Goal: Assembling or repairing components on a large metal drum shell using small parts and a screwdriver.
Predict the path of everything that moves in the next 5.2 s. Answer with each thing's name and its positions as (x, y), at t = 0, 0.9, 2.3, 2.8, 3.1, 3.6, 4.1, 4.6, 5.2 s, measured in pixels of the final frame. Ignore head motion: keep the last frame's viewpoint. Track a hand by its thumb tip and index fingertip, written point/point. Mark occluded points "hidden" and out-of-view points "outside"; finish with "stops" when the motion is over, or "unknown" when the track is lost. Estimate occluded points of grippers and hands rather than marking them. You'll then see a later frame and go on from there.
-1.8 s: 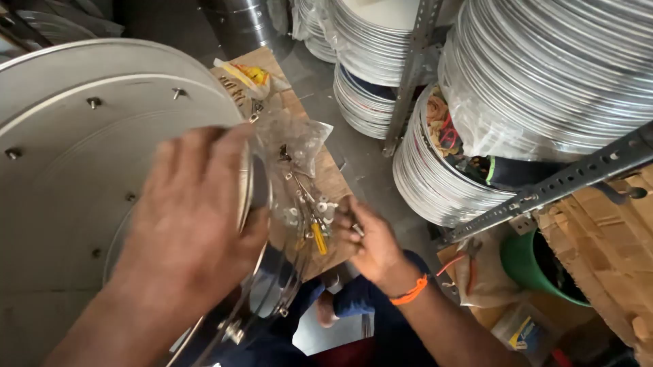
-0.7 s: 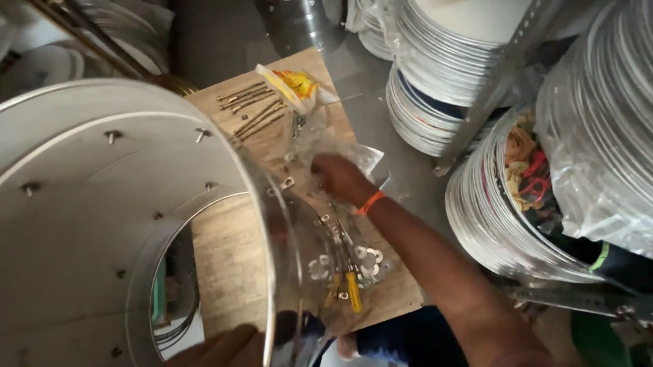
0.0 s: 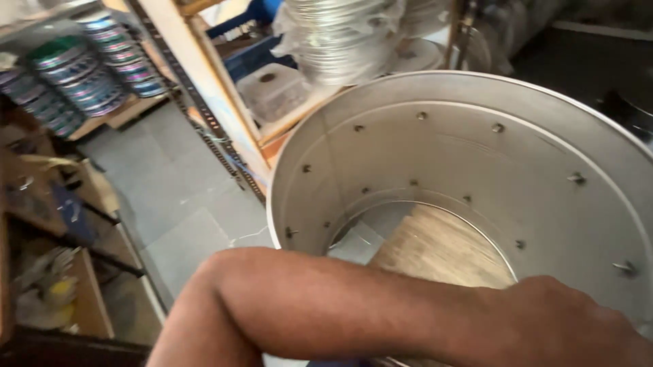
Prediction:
left hand: outside/(616, 366) outside/(583, 332) outside outside outside outside outside outside outside
right hand: (393, 191)/(394, 187) outside outside outside outside outside outside outside outside

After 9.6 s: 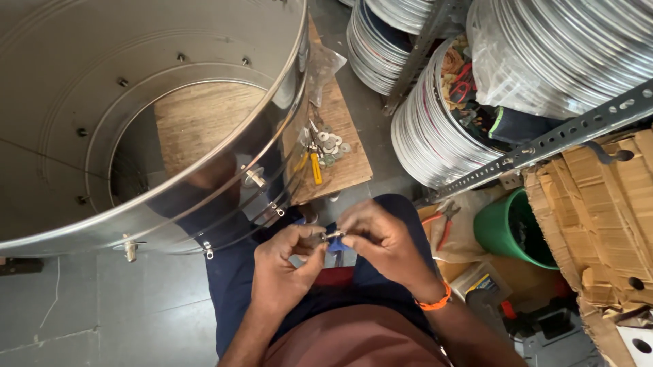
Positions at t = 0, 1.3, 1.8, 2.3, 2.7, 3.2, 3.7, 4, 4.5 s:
chrome drum lug with threaded stud: (334, 234) (330, 244) (329, 246) (367, 180) (355, 146) (357, 149) (360, 152) (362, 156) hidden
left hand: (324, 245)/(321, 231) (325, 251)/(323, 243) (322, 253)/(322, 251) (300, 254)/(308, 261) (302, 256)/(309, 266) (303, 252)/(310, 261) (299, 252)/(307, 261) stops
right hand: (343, 236)/(343, 224) (336, 245)/(333, 239) (335, 246)/(334, 246) (359, 183)/(354, 178) (351, 149)/(348, 140) (346, 154)/(345, 147) (347, 151)/(352, 150) (353, 152)/(355, 154) (350, 158)/(352, 147)

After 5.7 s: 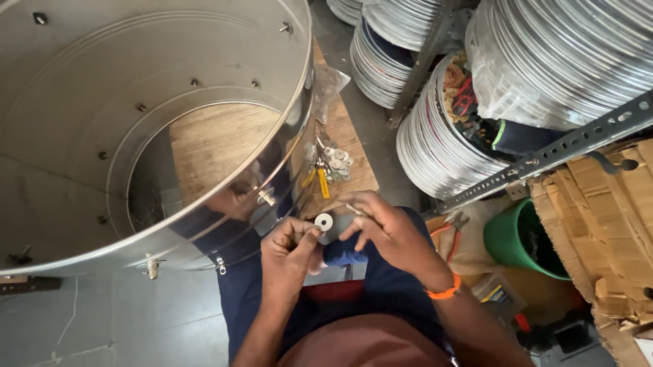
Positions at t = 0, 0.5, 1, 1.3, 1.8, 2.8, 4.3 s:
chrome drum lug with threaded stud: (354, 210) (342, 227) (336, 233) (347, 210) (314, 112) (295, 113) (300, 118)
flat metal washer: (323, 221) (330, 226) (337, 233) (335, 208) (307, 114) (286, 112) hidden
left hand: (316, 228)/(318, 235) (323, 234)/(322, 239) (337, 244)/(330, 241) (306, 257)/(306, 265) (279, 316)/(286, 300) (254, 94)/(245, 72) (286, 121)/(287, 109)
right hand: (354, 222)/(345, 203) (350, 234)/(346, 220) (347, 239)/(348, 231) (348, 212)/(348, 204) (323, 118)/(323, 109) (299, 120)/(306, 115) (301, 121)/(297, 116)

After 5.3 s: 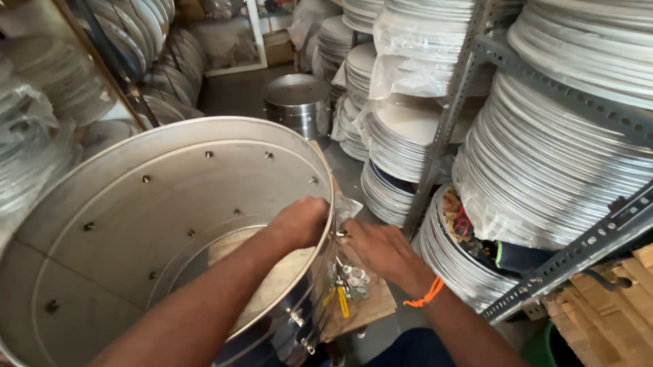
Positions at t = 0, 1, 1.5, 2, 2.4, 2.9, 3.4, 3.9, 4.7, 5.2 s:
left hand: (327, 229)/(324, 224) (327, 228)/(326, 222) (329, 229)/(326, 221) (329, 227)/(329, 222) (328, 235)/(332, 225) (325, 221)/(329, 218) (320, 211)/(330, 211) (324, 226)/(329, 222) (328, 227)/(332, 224) (329, 230)/(331, 221)

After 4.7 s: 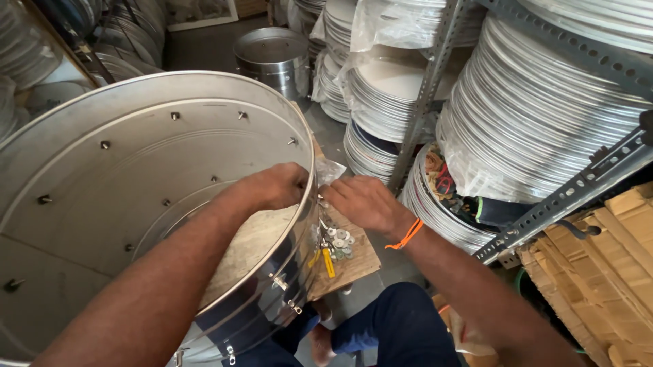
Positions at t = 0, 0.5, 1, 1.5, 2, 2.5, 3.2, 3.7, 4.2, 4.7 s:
yellow-handled screwdriver: (326, 254) (326, 254) (326, 254) (326, 254) (326, 254) (326, 254) (324, 252) (349, 224) (402, 307) (345, 317)
right hand: (333, 202)/(328, 192) (321, 204)/(327, 197) (321, 202)/(326, 204) (328, 203)/(332, 189) (321, 201)/(327, 195) (321, 195)/(321, 208) (326, 281)/(321, 260) (363, 227)/(366, 218) (387, 323)/(389, 322) outside

